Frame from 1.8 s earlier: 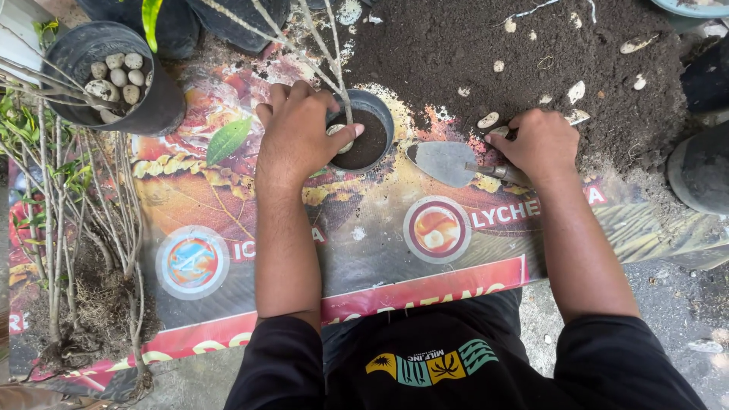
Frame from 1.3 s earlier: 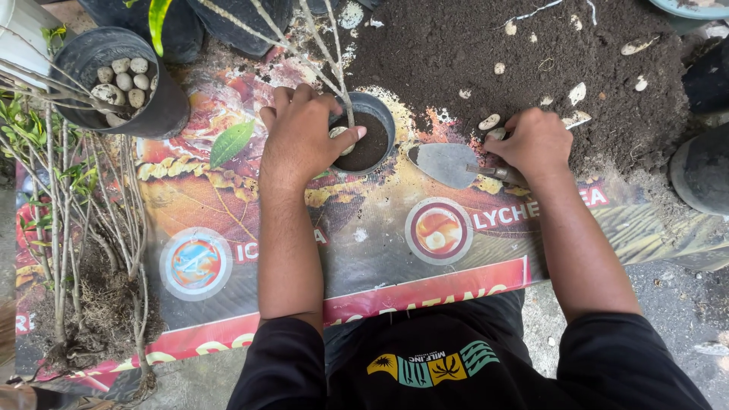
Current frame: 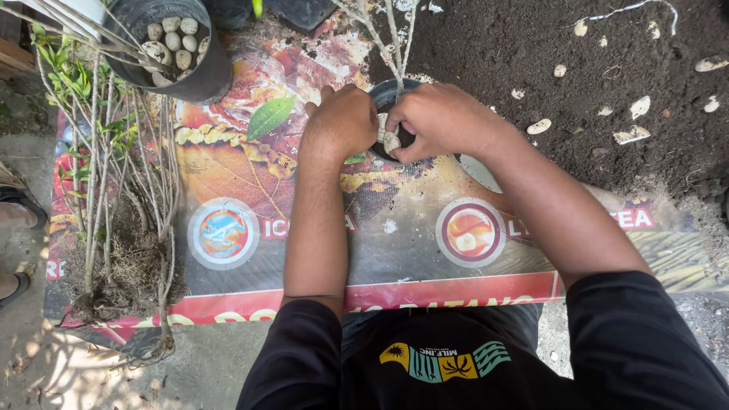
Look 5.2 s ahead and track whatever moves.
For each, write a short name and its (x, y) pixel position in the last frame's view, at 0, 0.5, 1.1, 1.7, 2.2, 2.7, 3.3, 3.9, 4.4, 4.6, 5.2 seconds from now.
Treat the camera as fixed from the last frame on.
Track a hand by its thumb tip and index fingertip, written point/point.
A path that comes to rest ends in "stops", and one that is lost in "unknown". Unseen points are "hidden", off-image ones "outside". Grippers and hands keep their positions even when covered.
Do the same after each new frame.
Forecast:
long speckled cream pebble: (539, 126) (539, 126) (539, 126) (539, 126) (539, 126) (539, 126) (537, 128) (535, 115) (418, 108) (416, 112) (408, 111)
left hand: (364, 125)/(367, 122) (364, 120)/(367, 128) (369, 117)/(364, 129) (372, 113)/(364, 130) (373, 115)/(364, 129) (378, 114)/(367, 119) (384, 114)/(367, 119) (383, 116)/(366, 119) (374, 112)/(373, 111) (376, 113)/(381, 100) (375, 115)/(387, 99)
right hand: (400, 157)/(394, 131) (405, 149)/(399, 137) (403, 161)/(395, 147) (396, 163)/(391, 154) (395, 157)/(389, 156) (549, 127)/(562, 120) (520, 141)/(551, 134) (523, 131)/(552, 119) (423, 133)/(422, 94) (429, 133)/(416, 98) (424, 127)/(407, 93)

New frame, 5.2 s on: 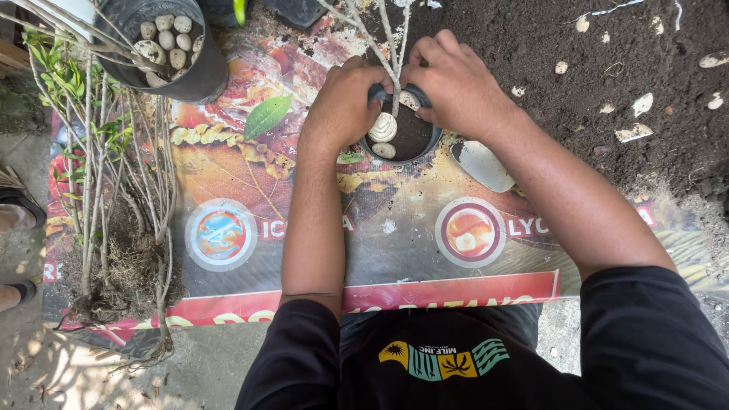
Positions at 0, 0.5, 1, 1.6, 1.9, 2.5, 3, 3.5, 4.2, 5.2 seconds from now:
small beige pebble: (560, 67) (560, 67) (560, 67) (560, 67) (560, 67) (567, 61) (567, 59) (507, 70) (412, 103) (401, 117)
left hand: (374, 105)/(387, 88) (377, 103)/(390, 90) (374, 107)/(385, 103) (376, 104)/(385, 99) (375, 102)/(387, 97) (381, 100)/(388, 94) (383, 103)/(386, 96) stops
right hand: (425, 117)/(407, 82) (420, 109)/(409, 86) (411, 104)/(406, 94) (416, 102)/(410, 93) (489, 102)/(499, 94) (570, 67)/(582, 62) (566, 61)/(577, 62) (512, 66)/(521, 64) (419, 114)/(429, 102) (406, 129)/(418, 117)

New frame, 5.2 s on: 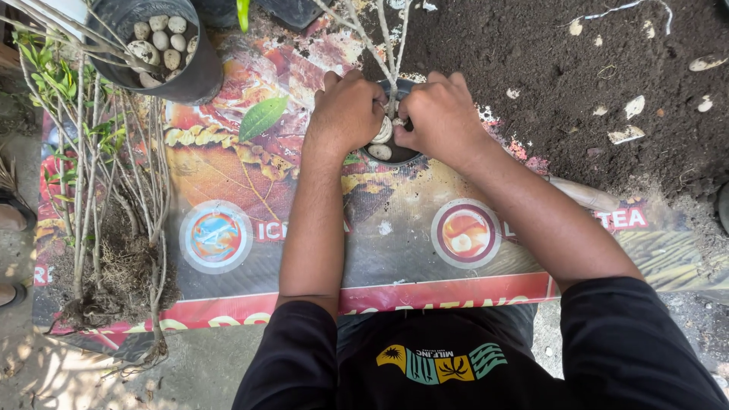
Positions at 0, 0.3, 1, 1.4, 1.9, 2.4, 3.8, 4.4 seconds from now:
metal trowel with wooden handle: (499, 175) (499, 175) (499, 175) (499, 175) (499, 175) (499, 175) (541, 171) (705, 185)
small beige pebble: (398, 122) (402, 137) (399, 156) (403, 155) stops
right hand: (402, 134)/(413, 122) (409, 146)/(410, 133) (409, 160)/(404, 152) (408, 160)/(408, 154) (406, 161)/(412, 157) (520, 54)/(521, 47) (572, 202)/(588, 179) (728, 226)/outside

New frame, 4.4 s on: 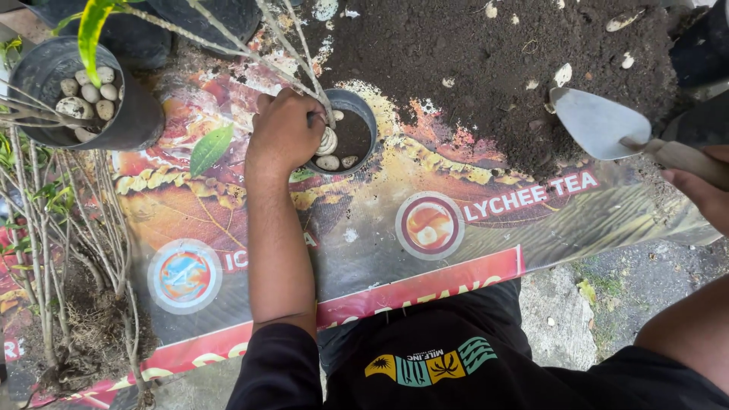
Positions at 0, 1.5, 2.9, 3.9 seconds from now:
metal trowel with wooden handle: (632, 141) (520, 86) (501, 106) (523, 174)
right hand: (667, 174)/(696, 160) (560, 116)/(574, 98) (548, 138)/(558, 122) (569, 202)/(579, 174)

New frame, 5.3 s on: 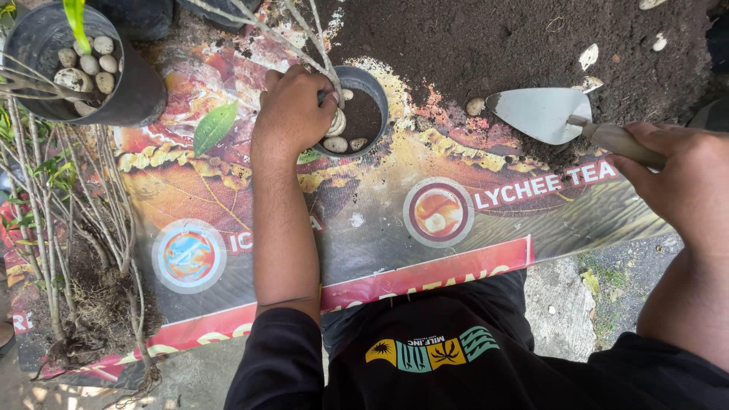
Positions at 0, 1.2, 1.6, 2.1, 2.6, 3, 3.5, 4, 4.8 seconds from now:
metal trowel with wooden handle: (578, 122) (455, 193) stops
tan dirt-stained pebble: (475, 106) (439, 117) (439, 117) (427, 116) (384, 95) (351, 105) (351, 103) (353, 100) (357, 96)
left hand: (332, 101)/(330, 93) (332, 103)/(328, 96) (330, 105)/(322, 92) (324, 106)/(311, 89) (324, 107)/(313, 94) (323, 112)/(319, 100) stops
right hand: (611, 160)/(627, 124) (509, 208)/(508, 176) (492, 182)/(485, 162) (431, 134)/(416, 117) (399, 105)/(387, 84) (368, 114)/(354, 98) (357, 113)/(359, 99) (364, 105)/(372, 101) (436, 135)/(438, 113)

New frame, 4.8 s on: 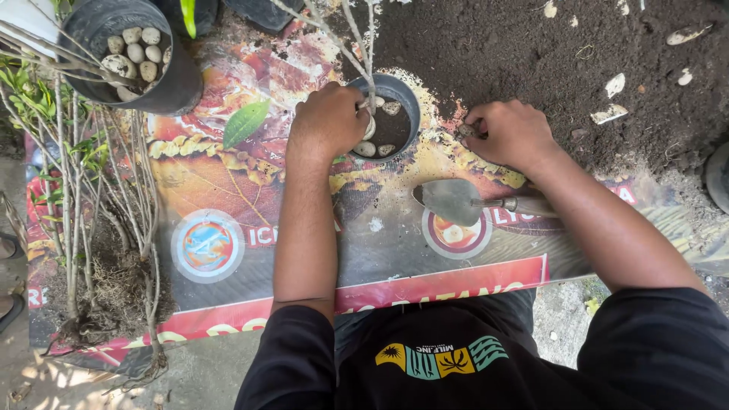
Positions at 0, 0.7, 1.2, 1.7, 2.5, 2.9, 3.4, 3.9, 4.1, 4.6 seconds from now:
metal trowel with wooden handle: (476, 203) (476, 203) (476, 203) (476, 203) (476, 203) (477, 199) (478, 197) (485, 182) (526, 159) (620, 115)
round muddy pebble: (465, 130) (384, 115) (380, 121) (384, 120) stops
right hand: (466, 147)/(469, 126) (389, 127)/(395, 105) (383, 141)/(387, 113) (390, 136)/(384, 117) (401, 126)/(398, 109) (539, 209)/(529, 186) (549, 225)/(554, 189) (556, 215)/(560, 181) (598, 215)/(621, 181) (661, 165)/(700, 136)

